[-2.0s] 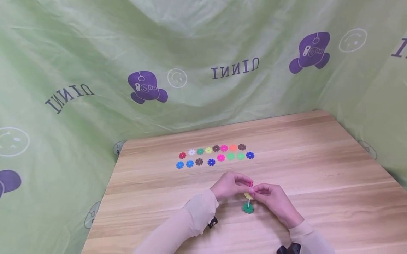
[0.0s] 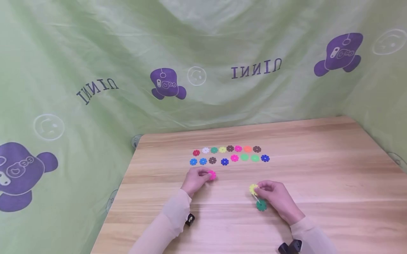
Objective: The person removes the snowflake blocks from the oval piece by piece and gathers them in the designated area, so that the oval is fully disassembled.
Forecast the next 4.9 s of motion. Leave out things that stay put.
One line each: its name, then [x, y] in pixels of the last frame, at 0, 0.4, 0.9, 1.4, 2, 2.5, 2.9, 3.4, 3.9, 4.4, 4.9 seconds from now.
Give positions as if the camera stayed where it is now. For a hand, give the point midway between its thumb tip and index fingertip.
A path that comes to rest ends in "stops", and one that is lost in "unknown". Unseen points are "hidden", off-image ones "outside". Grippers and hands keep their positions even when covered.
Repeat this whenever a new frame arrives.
pink snowflake block: [212, 175] [199, 172] [196, 169] stops
yellow snowflake block: [254, 189] [254, 189] [253, 189] [254, 189] [254, 188] [255, 188] [252, 187] [222, 175] [213, 169] stops
left hand: [214, 175] [201, 174] [196, 169] [236, 181] [252, 189] [254, 189] [250, 187] [222, 176] [212, 168] [251, 194] [256, 196]

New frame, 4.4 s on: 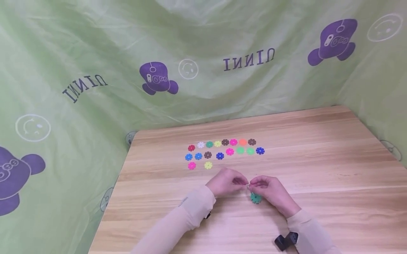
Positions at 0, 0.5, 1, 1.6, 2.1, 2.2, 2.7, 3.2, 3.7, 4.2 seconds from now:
white snowflake block: [251, 190] [252, 191] [251, 189] [249, 186] [249, 185] [248, 186] [246, 186] [231, 170] [228, 167] [222, 164]
green snowflake block: [256, 198] [255, 198] [255, 197] [254, 193] [254, 192] [252, 193] [251, 193] [258, 193] [253, 189] [253, 189]
left hand: [246, 188] [251, 190] [251, 189] [248, 186] [250, 188] [249, 188] [247, 188] [233, 172] [228, 169] [222, 163]

